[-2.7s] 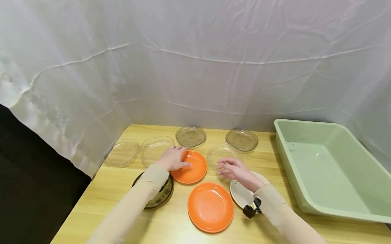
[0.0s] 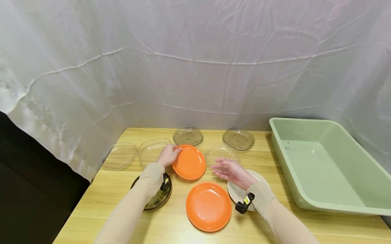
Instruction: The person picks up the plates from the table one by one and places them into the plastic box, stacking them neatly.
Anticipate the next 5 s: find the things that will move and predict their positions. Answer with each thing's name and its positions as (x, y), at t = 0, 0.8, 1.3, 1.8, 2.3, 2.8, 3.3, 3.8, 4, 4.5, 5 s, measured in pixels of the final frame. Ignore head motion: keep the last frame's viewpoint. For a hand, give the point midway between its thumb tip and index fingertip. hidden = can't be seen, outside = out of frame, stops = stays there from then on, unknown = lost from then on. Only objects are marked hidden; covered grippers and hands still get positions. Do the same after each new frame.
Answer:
orange plate: (189, 162) (192, 157) (195, 153) (210, 150) (218, 150) (220, 151) (224, 151) (234, 150) (239, 147) (261, 139) (292, 135)
left hand: (183, 150) (182, 147) (185, 143) (197, 141) (203, 139) (208, 140) (211, 140) (210, 137) (211, 138) (226, 141) (256, 149)
right hand: (219, 161) (226, 160) (227, 155) (230, 147) (231, 144) (234, 146) (239, 148) (249, 148) (254, 146) (276, 138) (307, 134)

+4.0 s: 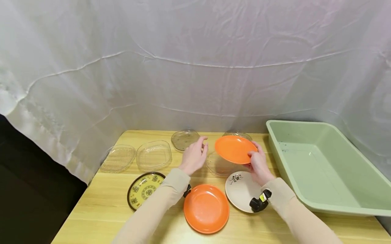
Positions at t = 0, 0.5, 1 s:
orange plate: (236, 149) (258, 141) (289, 136)
left hand: (209, 140) (224, 142) (253, 150)
right hand: (251, 148) (273, 140) (303, 136)

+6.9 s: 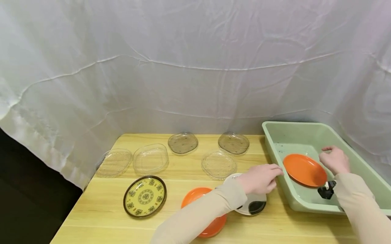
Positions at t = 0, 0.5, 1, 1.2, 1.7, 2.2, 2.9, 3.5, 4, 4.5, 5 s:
orange plate: (203, 211) (203, 211) (203, 211) (203, 211) (203, 211) (203, 211) (199, 201) (197, 195) (195, 190) (196, 178) (204, 167)
left hand: (279, 176) (246, 163) (222, 167) (214, 172) (202, 182) (201, 189) (196, 184) (192, 179) (190, 174) (189, 163) (193, 156)

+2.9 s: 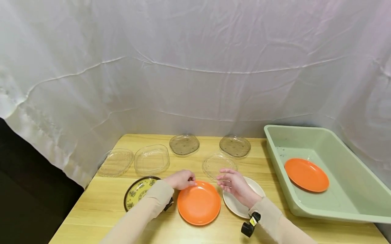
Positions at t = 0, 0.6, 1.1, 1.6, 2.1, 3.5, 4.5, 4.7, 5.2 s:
orange plate: (199, 203) (197, 197) (196, 192) (196, 180) (205, 169) (222, 161) (226, 164) (227, 164) (232, 161)
left hand: (196, 185) (193, 180) (190, 176) (190, 165) (194, 158) (207, 152) (210, 154) stops
right hand: (221, 174) (221, 174) (224, 172) (227, 169) (230, 163) (237, 157) (242, 159) (242, 159) (249, 157)

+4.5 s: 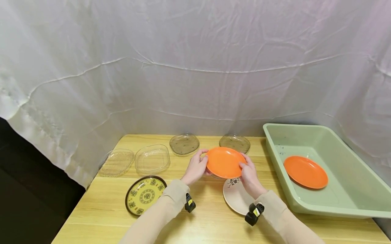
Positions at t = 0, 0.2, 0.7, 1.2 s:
orange plate: (226, 163) (227, 163) (232, 160) (244, 153)
left hand: (210, 153) (209, 153) (210, 152) (224, 155)
right hand: (241, 158) (242, 158) (248, 155) (261, 149)

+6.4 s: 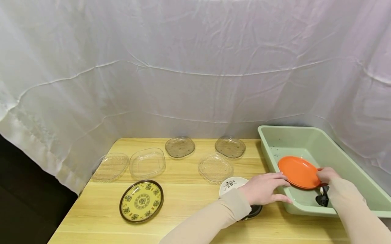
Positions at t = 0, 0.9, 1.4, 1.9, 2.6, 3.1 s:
left hand: (292, 194) (292, 193) (292, 193) (284, 185) (233, 176) (225, 184)

